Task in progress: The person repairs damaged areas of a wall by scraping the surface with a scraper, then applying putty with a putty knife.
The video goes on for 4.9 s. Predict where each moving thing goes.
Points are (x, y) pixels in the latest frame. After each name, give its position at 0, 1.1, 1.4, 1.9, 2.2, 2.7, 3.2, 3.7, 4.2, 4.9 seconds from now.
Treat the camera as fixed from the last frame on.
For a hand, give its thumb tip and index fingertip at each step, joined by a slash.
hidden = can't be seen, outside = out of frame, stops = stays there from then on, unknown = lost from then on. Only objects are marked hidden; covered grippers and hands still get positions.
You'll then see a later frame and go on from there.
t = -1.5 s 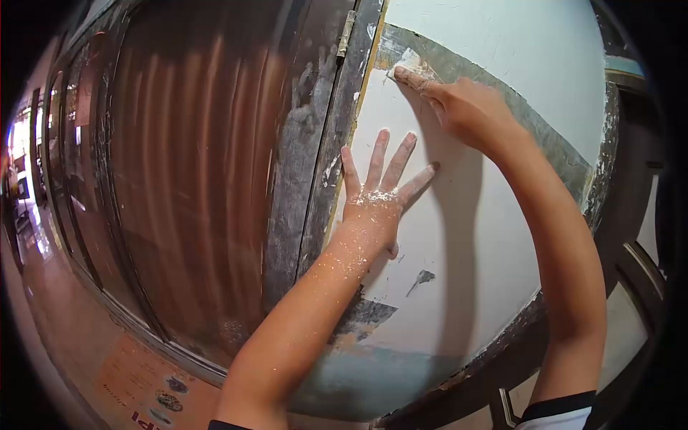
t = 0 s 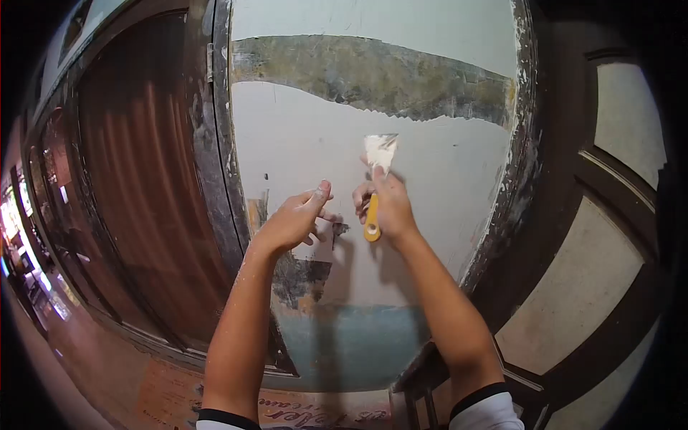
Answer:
metal scraper with yellow handle: (377, 172) (285, 296) (277, 289) (264, 263) (264, 265) (257, 255) (259, 260) (257, 248) (258, 244) (260, 224)
left hand: (332, 185)/(329, 198) (290, 300)/(268, 285) (281, 294)/(263, 280) (271, 268)/(257, 252) (269, 272)/(258, 255) (262, 264)/(253, 247) (265, 268)/(254, 251) (263, 257)/(253, 239) (264, 252)/(253, 236) (266, 234)/(255, 217)
right hand: (374, 163)/(365, 183) (339, 111)/(322, 84) (344, 117)/(338, 79) (323, 182)/(293, 163) stops

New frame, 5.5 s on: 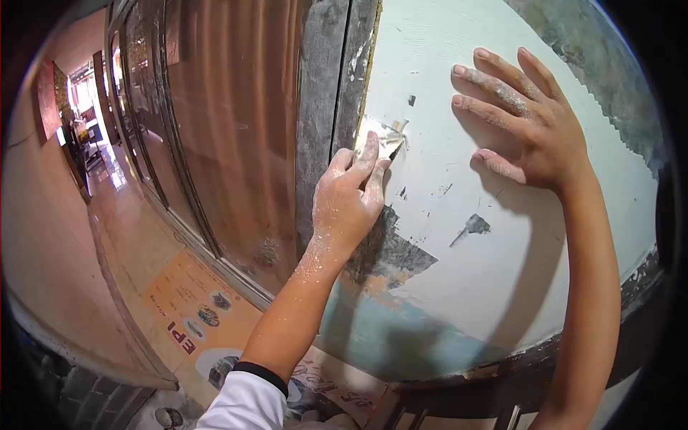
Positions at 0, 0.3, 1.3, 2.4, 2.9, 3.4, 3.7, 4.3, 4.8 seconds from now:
metal scraper with yellow handle: (376, 149) (381, 139) (348, 207) (354, 196) (359, 187) (369, 167) (379, 151) (355, 181) (350, 211)
left hand: (377, 165)/(373, 134) (385, 157)/(377, 126) (352, 221)/(348, 194) (360, 209)/(353, 183) (366, 201)/(359, 173) (376, 186)/(366, 156) (384, 171)/(375, 138) (358, 197)/(352, 168) (355, 224)/(350, 199)

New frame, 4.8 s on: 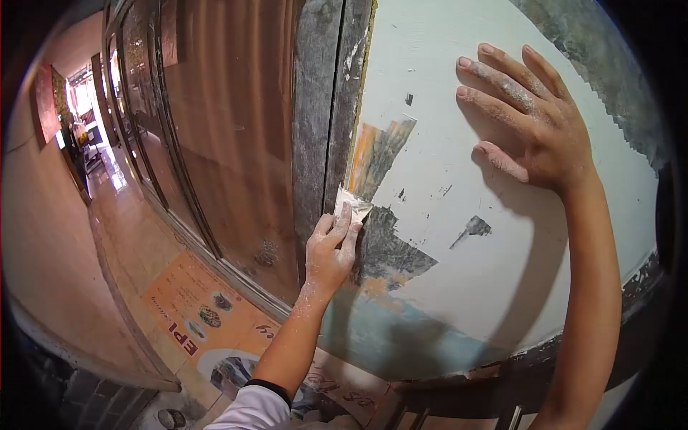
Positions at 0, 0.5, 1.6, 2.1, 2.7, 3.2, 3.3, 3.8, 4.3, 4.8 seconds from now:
metal scraper with yellow handle: (348, 213) (358, 195) (370, 171) (376, 157) (367, 166) (358, 198) (359, 197) (374, 167) (389, 143) (351, 222)
left hand: (354, 226)/(348, 201) (360, 211)/(355, 182) (378, 189)/(367, 159) (384, 173)/(373, 143) (372, 181)/(362, 152) (366, 213)/(357, 186) (364, 211)/(358, 184) (379, 185)/(371, 154) (394, 161)/(384, 128) (354, 234)/(349, 208)

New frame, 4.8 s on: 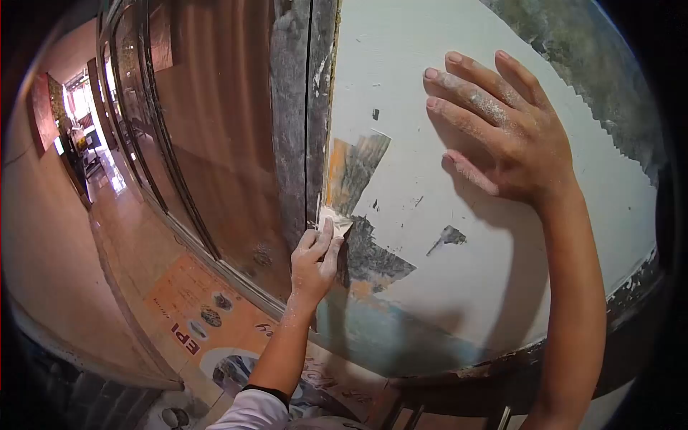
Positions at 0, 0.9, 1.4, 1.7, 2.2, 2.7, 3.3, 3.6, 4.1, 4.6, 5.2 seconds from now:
metal scraper with yellow handle: (331, 229) (347, 189) (363, 155) (328, 207) (333, 222) (343, 202) (361, 167) (366, 156) (331, 225) (338, 220) (341, 209)
left hand: (335, 240)/(329, 217) (352, 205)/(345, 176) (373, 173)/(360, 143) (334, 220)/(324, 195) (340, 233)/(332, 211) (351, 214)/(340, 189) (368, 185)/(356, 156) (374, 173)/(360, 143) (337, 236)/(328, 214) (345, 230)/(336, 209) (347, 223)/(338, 199)

